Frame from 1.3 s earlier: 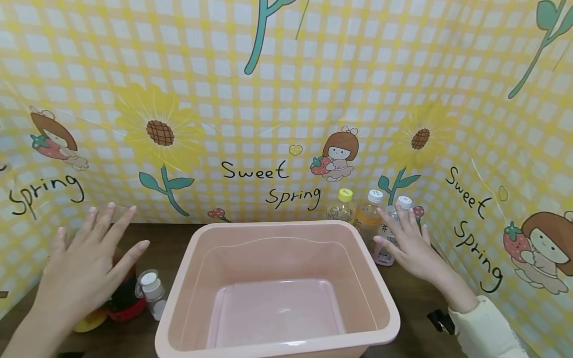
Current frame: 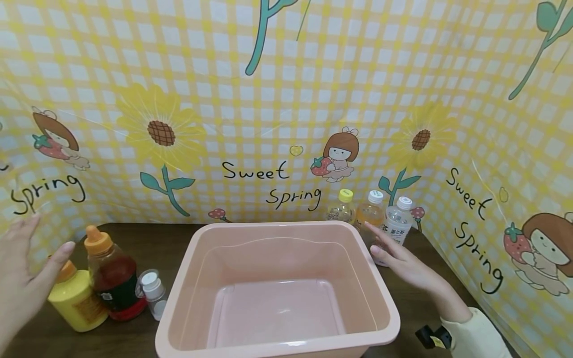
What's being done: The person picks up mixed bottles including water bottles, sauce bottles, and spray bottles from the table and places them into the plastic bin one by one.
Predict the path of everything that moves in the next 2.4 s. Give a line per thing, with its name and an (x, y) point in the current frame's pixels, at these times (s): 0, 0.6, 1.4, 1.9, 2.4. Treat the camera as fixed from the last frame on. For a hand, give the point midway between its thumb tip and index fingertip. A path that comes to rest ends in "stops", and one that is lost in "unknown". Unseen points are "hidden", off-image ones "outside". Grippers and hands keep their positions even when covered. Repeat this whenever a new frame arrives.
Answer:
left hand: (47, 228) (30, 248) (53, 256) (58, 256) (57, 258)
right hand: (356, 235) (355, 240) (349, 249) stops

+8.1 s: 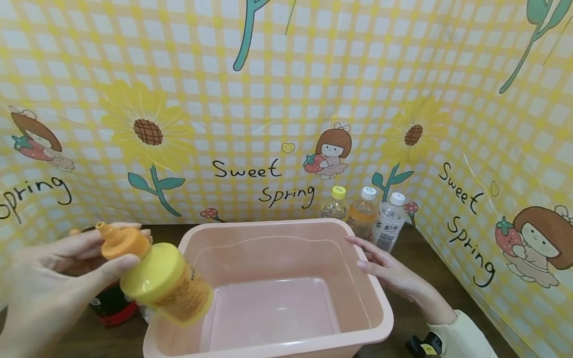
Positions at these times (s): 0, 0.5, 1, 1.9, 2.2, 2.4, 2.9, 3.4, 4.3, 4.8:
yellow squeeze bottle with orange cap: hidden hidden (193, 296) (202, 312) (203, 316) (206, 319) (209, 325) (210, 329) (212, 334) (209, 334)

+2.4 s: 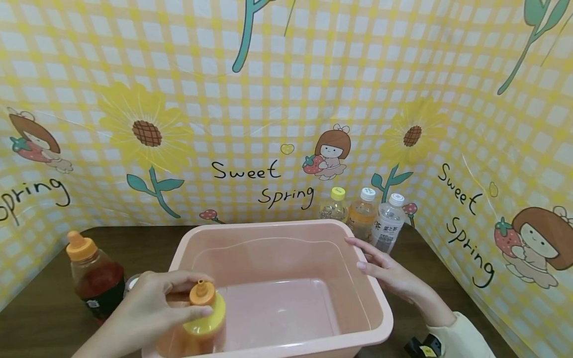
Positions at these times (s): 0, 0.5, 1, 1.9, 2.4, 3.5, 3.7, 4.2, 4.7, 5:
yellow squeeze bottle with orange cap: (205, 321) (208, 327) (209, 331) (211, 335) stops
left hand: (205, 293) (210, 305) (210, 310) (211, 322) (208, 316) (162, 272) (145, 261) (106, 243) (75, 228) (69, 225)

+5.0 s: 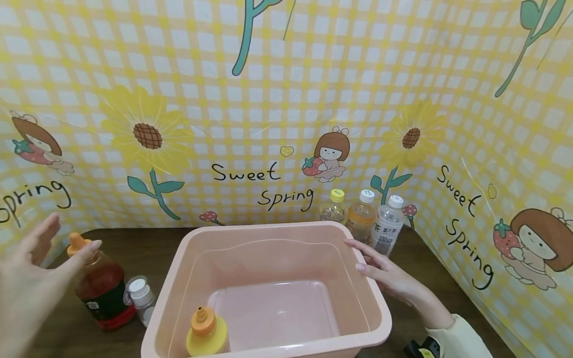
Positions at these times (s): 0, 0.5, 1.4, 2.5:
left hand: (70, 226) (69, 229) (81, 241) (79, 248)

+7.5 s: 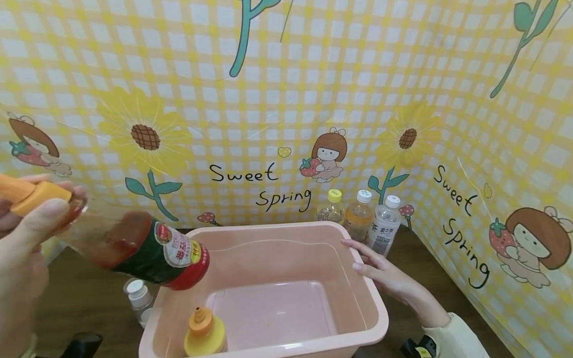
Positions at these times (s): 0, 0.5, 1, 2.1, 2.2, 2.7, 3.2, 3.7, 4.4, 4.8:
red ketchup bottle with orange cap: hidden (152, 245) (175, 255) (196, 273) (198, 275) (202, 283) (207, 289) (210, 293) stops

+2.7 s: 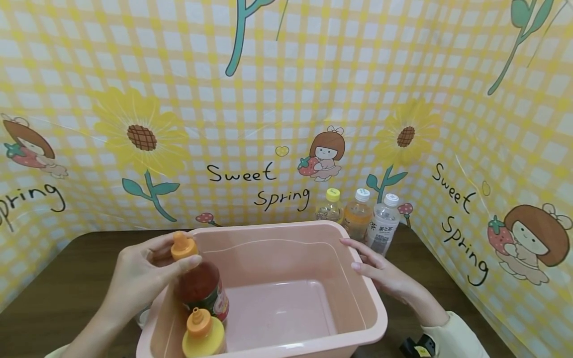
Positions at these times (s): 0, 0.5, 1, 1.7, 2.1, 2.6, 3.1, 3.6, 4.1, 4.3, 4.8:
red ketchup bottle with orange cap: (200, 283) (206, 290) (208, 294) stops
left hand: (188, 245) (198, 256) (202, 266) (201, 264) (185, 258) (152, 250) (126, 250) (117, 256) (125, 266) (129, 271) (135, 279)

